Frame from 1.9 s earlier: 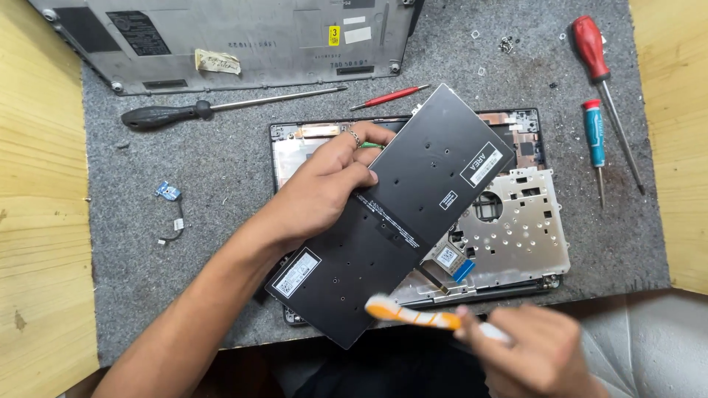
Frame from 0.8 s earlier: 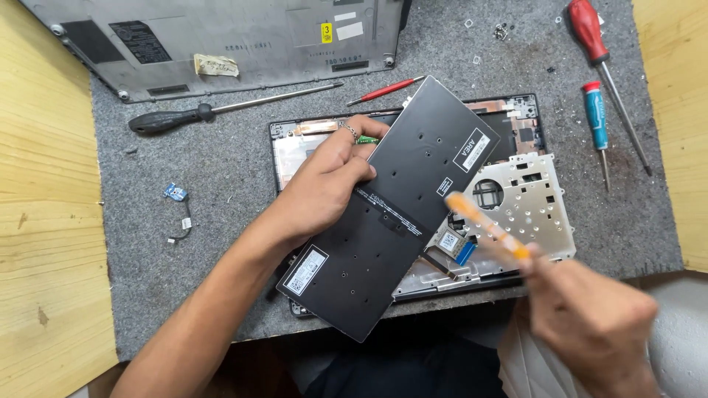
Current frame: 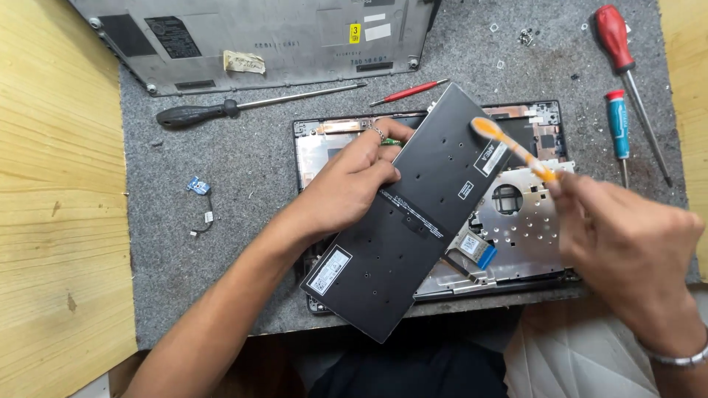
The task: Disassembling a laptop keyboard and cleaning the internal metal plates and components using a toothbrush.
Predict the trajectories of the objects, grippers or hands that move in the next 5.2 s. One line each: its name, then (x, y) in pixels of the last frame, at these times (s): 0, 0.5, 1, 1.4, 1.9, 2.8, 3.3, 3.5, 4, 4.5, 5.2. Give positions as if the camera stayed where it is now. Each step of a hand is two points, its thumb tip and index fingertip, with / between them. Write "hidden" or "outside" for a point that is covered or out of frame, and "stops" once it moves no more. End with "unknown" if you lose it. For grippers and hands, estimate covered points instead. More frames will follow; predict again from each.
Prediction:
black laptop keyboard: (412, 212) (411, 211) (419, 216) (422, 223) (423, 223) (420, 210) (427, 208) (421, 213) (432, 195) (427, 193) (430, 203)
orange and white toothbrush: (528, 158) (512, 148) (494, 123) (489, 128) (479, 172) (457, 208) (474, 216) (403, 329) (479, 226) (437, 318) (501, 215)
left hand: (396, 173)/(418, 149) (396, 155)/(415, 146) (398, 156)/(419, 151) (402, 189)/(429, 136) (403, 162)/(426, 126) (408, 159)/(421, 134) (406, 156)/(422, 133) (403, 160)/(421, 140) (397, 159)/(419, 133) (398, 161)/(416, 135) (398, 167)/(422, 142)
right hand: (556, 179)/(558, 183) (537, 169)/(543, 166) (526, 144)/(534, 157) (522, 149)/(535, 168) (510, 194)/(511, 196) (490, 225)/(495, 224) (509, 231)/(500, 212) (446, 316)/(430, 319) (520, 242)/(515, 235) (473, 312)/(464, 295) (524, 239)/(534, 236)

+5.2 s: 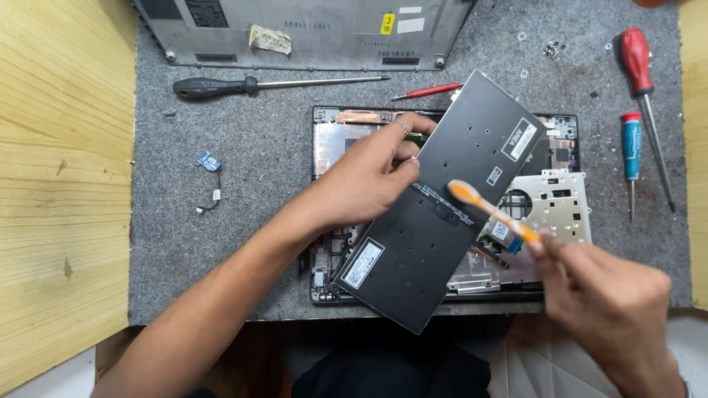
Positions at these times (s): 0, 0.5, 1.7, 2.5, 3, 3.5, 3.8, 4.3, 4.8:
black laptop keyboard: (442, 202) (440, 206) (440, 208) (437, 213) (433, 237) (436, 248) (434, 250) (434, 251) (435, 259)
orange and white toothbrush: (509, 222) (518, 239) (509, 297) (550, 234) (526, 295) (490, 325) (495, 325) (576, 281) (501, 336)
left hand: (415, 163)/(442, 140) (416, 164)/(443, 137) (416, 167)/(448, 140) (417, 171)/(454, 145) (426, 194)/(463, 175) (435, 205)/(466, 186) (428, 203)/(467, 185) (426, 203)/(462, 186) (451, 213)/(468, 195)
right hand: (530, 247)/(540, 246) (545, 269)/(549, 262) (532, 324)/(536, 301) (581, 256)/(582, 260) (555, 321)/(554, 305) (517, 351)/(520, 331) (522, 350)/(522, 334) (593, 311)/(594, 310) (527, 359)/(528, 351)

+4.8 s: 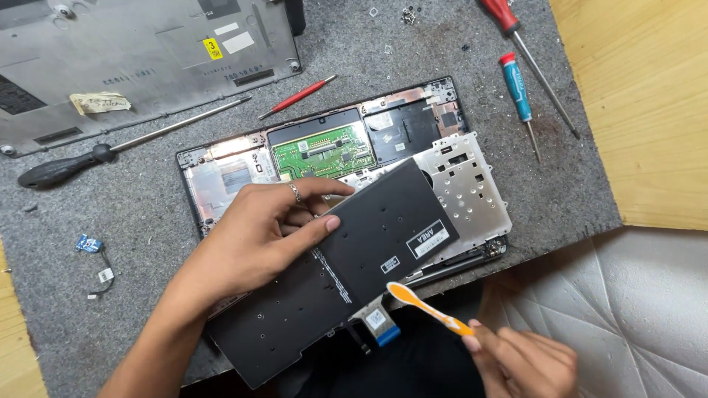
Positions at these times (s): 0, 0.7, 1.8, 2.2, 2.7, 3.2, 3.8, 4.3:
black laptop keyboard: (332, 274) (334, 274) (331, 275) (330, 276) (332, 247) stops
orange and white toothbrush: (442, 317) (454, 298) (414, 224) (401, 216) (452, 230) (360, 268) (409, 191) (419, 202)
left hand: (335, 223)/(352, 198) (335, 221)/(351, 200) (330, 218)/(349, 195) (331, 220)/(344, 194) (315, 204)/(337, 181) (284, 180)/(327, 172) (286, 161)/(322, 166) (284, 156)/(317, 167)
right hand: (469, 334)/(470, 325) (478, 320)/(479, 308) (443, 248)/(448, 241) (435, 238)/(441, 237) (483, 253)/(488, 245) (392, 291)/(392, 274) (435, 217)/(451, 237) (439, 231)/(451, 241)

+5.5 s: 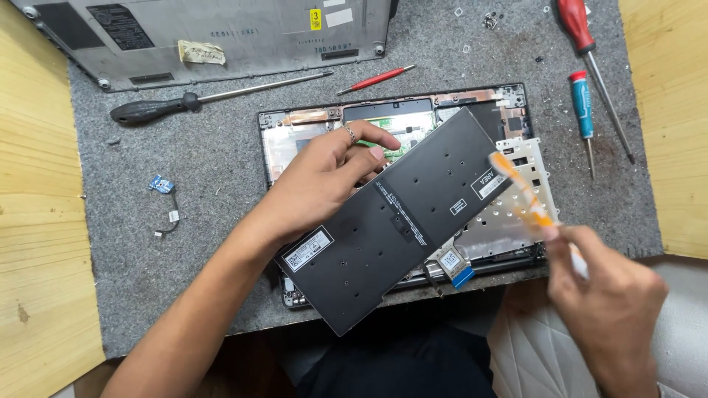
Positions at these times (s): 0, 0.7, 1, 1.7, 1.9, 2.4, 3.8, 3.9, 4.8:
black laptop keyboard: (398, 218) (396, 215) (397, 215) (407, 208) (404, 208) (404, 207) (399, 191) stops
orange and white toothbrush: (534, 205) (412, 319) (490, 266) (523, 251) (457, 291) (433, 319) (375, 269) (379, 263) (422, 314)
left hand: (380, 151)/(396, 153) (379, 170)/(394, 150) (378, 168)/(395, 151) (376, 171)/(398, 152) (376, 171)/(395, 153) (375, 173)/(395, 154) (376, 167)/(386, 138) stops
right hand: (547, 232)/(555, 238) (441, 329)/(446, 335) (515, 295)/(515, 279) (545, 276)/(545, 277) (482, 312)/(486, 306) (460, 329)/(457, 321) (405, 284)/(414, 284) (412, 273)/(420, 277) (452, 317)/(445, 305)

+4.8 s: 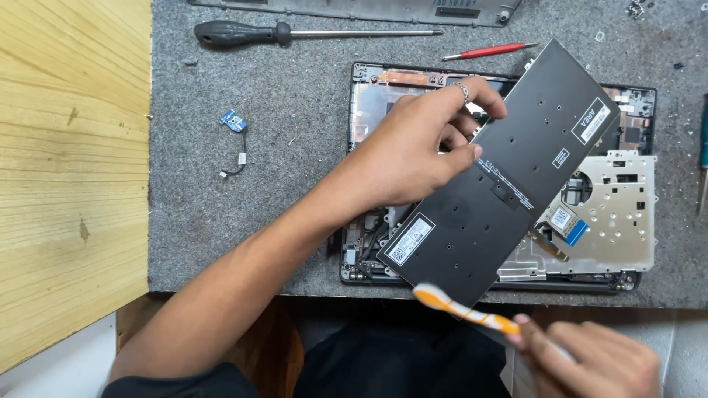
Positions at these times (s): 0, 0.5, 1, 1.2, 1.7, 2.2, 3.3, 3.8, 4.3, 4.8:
black laptop keyboard: (501, 179) (523, 155) (522, 157) (527, 158) (525, 161) (524, 161) (492, 182) (484, 201) (480, 213) (478, 218)
orange and white toothbrush: (482, 318) (503, 340) (533, 316) (555, 315) (563, 307) (554, 285) (620, 320) (644, 312) (560, 266) (559, 248)
perforated silver metal plate: (603, 221) (603, 221) (603, 221) (603, 221) (603, 221) (603, 221) (584, 244) (582, 252) (592, 250) (592, 250)
left hand: (476, 153)/(500, 122) (475, 149)/(500, 120) (470, 147)/(506, 104) (471, 148)/(506, 107) (476, 151)/(507, 108) (475, 149)/(506, 108) (466, 133)/(515, 94) (469, 152)/(520, 131) (478, 160)/(522, 137) (474, 162)/(521, 137)
right hand: (515, 328)/(513, 315) (530, 342)/(530, 334) (561, 328)/(569, 326) (585, 330)/(590, 316) (593, 324)/(603, 322) (590, 305)/(601, 307) (659, 331)/(656, 312) (678, 329)/(669, 309) (594, 291)/(606, 315) (588, 277)/(604, 291)

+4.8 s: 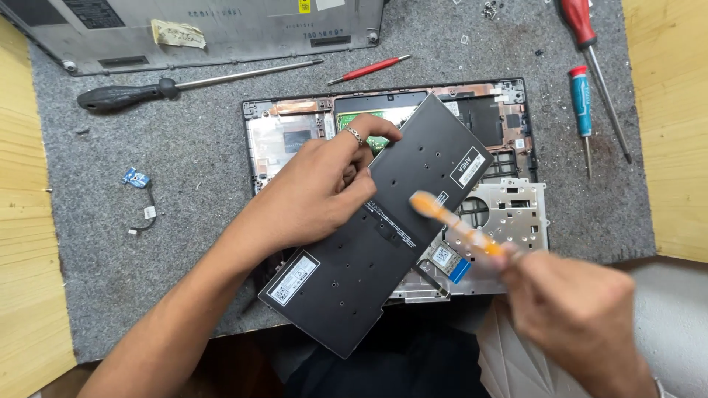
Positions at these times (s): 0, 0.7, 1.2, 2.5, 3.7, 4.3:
orange and white toothbrush: (471, 235) (403, 279) (441, 183) (452, 166) (496, 244) (464, 283)
perforated silver metal plate: (498, 230) (495, 238) (484, 237) stops
left hand: (364, 176)/(400, 145) (352, 169)/(395, 138) (359, 150)/(392, 137) (363, 182)/(397, 127) (373, 191)/(403, 119) (369, 190)/(399, 119)
right hand: (499, 257)/(515, 267) (435, 296)/(436, 285) (468, 209)/(481, 223) (487, 187)/(497, 200) (534, 260)/(538, 279) (504, 309)/(500, 303)

